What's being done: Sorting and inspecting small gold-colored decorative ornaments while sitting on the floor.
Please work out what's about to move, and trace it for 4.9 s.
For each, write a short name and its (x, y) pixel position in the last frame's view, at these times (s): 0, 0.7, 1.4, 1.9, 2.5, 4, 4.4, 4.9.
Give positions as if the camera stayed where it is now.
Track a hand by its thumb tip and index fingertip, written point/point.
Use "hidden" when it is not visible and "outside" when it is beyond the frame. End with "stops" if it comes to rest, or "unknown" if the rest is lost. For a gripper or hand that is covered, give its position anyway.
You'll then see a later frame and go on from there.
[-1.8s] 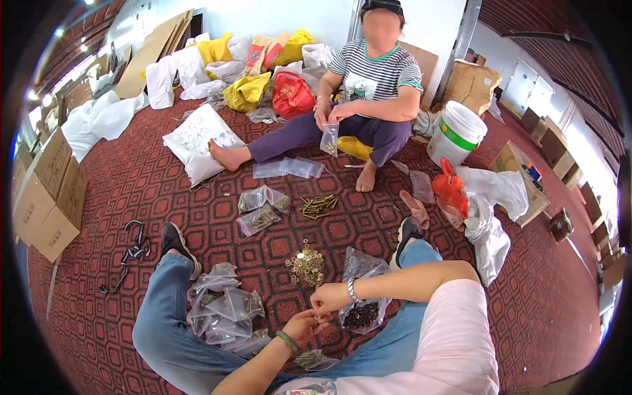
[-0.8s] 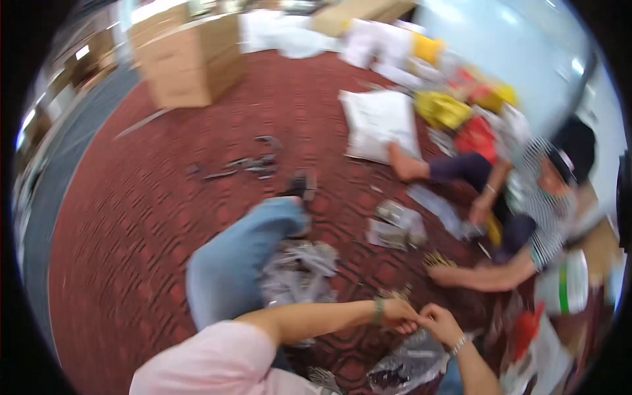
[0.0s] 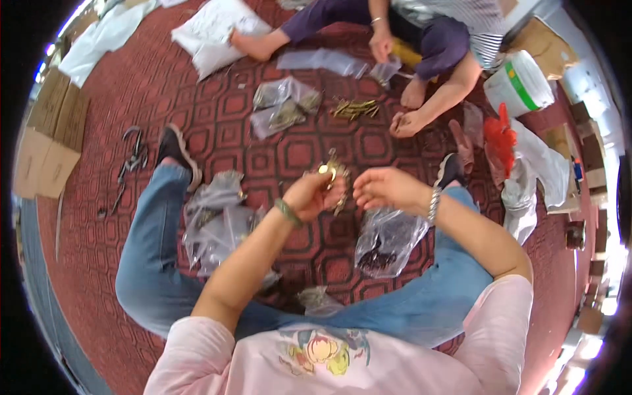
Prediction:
handful of gold washers: (328, 174) (341, 194) (345, 194) (341, 196) (337, 200) hidden hidden hidden
left hand: (328, 175)/(339, 176) (340, 192)/(352, 192) (341, 195)/(353, 191) (341, 191)/(351, 186) (339, 191)/(349, 188) (330, 191)/(334, 191) (353, 148)/(351, 116) (330, 146)/(334, 108)
right hand: (365, 189)/(357, 189) (362, 193)/(353, 189) (359, 199)/(350, 195) (361, 192)/(352, 189) (360, 195)/(352, 191) (358, 213)/(352, 205) (397, 144)/(393, 124) (365, 134)/(362, 106)

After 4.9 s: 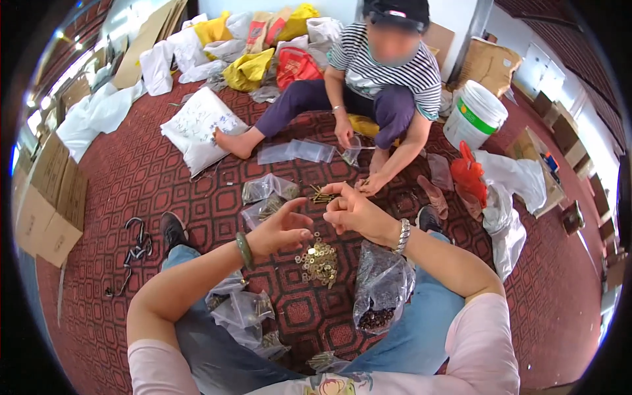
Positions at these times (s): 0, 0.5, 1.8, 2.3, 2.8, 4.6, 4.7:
left hand: (305, 232)/(305, 198) (323, 232)/(322, 187) (308, 231)/(311, 237) (308, 232)/(313, 238) (310, 235)/(314, 240) (328, 171)/(310, 124) (322, 171)/(299, 125)
right hand: (330, 217)/(325, 193) (330, 227)/(319, 199) (336, 259)/(326, 257) (335, 259)/(326, 257) (336, 261)/(325, 259) (349, 164)/(362, 133) (352, 164)/(366, 133)

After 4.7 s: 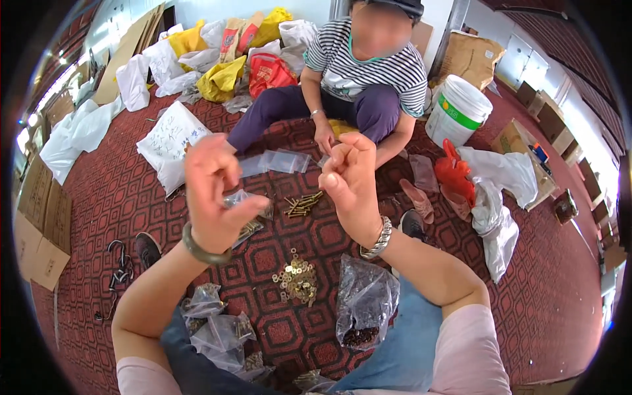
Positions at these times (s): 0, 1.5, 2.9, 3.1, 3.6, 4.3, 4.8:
left hand: (271, 194)/(239, 143) (354, 276)/(351, 281) (386, 285)/(381, 286) (386, 287)/(383, 287) (385, 288)/(383, 285) (384, 289)/(381, 289) (373, 266)/(376, 268)
right hand: (308, 180)/(322, 143) (241, 381)/(240, 378) outside outside outside outside (281, 360)/(281, 358)

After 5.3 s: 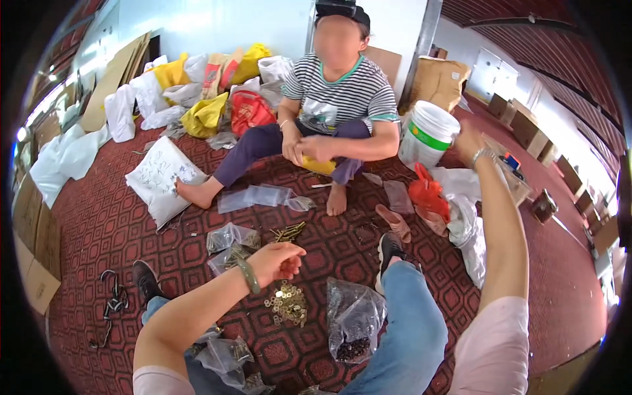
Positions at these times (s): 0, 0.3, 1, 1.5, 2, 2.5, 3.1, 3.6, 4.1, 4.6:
left hand: (295, 249)/(300, 254) (286, 275)/(291, 281) (298, 286)/(298, 288) (276, 300)/(275, 301) (263, 312)/(259, 314) (253, 302)/(248, 305) (252, 333)/(245, 338) (269, 344)/(264, 352) (284, 348)/(289, 355) (292, 342)/(301, 343)
right hand: (454, 124)/(462, 122) (319, 257)/(309, 248) (270, 335)/(264, 331) (267, 338)/(265, 331) (264, 350)/(260, 347) (267, 357)/(260, 353) (266, 354)/(259, 350) (272, 353)/(266, 351) (267, 345)/(257, 339) (272, 340)/(258, 325)

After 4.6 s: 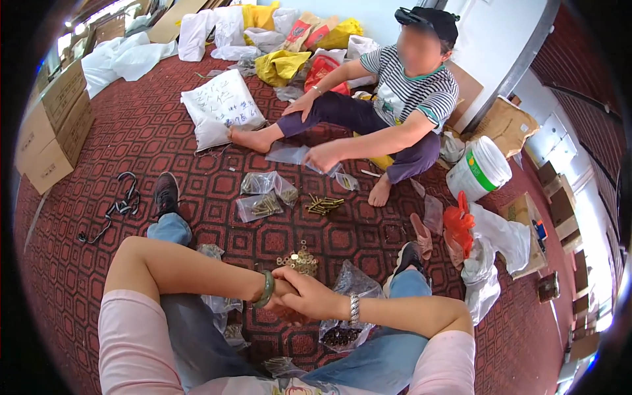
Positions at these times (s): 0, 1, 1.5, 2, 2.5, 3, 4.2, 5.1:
left hand: (293, 308)/(300, 312) (300, 319)/(301, 325) (293, 321)/(294, 327) (292, 325)/(295, 332) (301, 323)/(302, 332) (296, 320)/(295, 331) (297, 322)/(298, 330) (297, 327)/(299, 333)
right hand: (283, 298)/(274, 278) (282, 305)/(272, 290) (280, 309)/(271, 291) (280, 309)/(269, 287) (281, 309)/(269, 286) (282, 308)/(269, 286) (277, 310)/(270, 290) (280, 314)/(270, 291)

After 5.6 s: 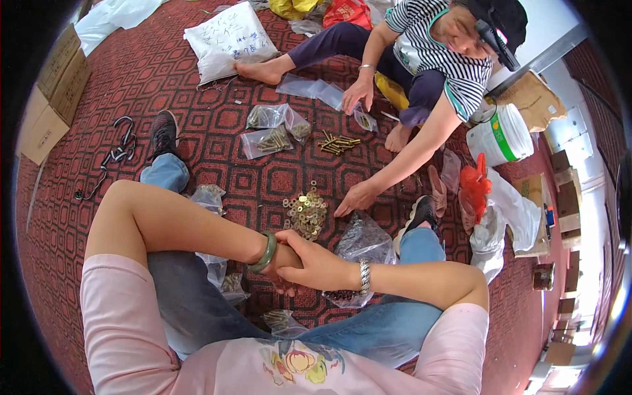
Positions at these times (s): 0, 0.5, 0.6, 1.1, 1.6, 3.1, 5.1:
small clear bag of brass screws: (283, 324) (283, 324) (283, 324) (283, 324) hidden (296, 264) (296, 264)
left hand: (308, 277)/(303, 288) (297, 274)/(292, 283) (289, 268)/(282, 273) (280, 305)/(276, 291) (301, 322)/(295, 317) (293, 253)/(286, 252) (292, 217)/(296, 220)

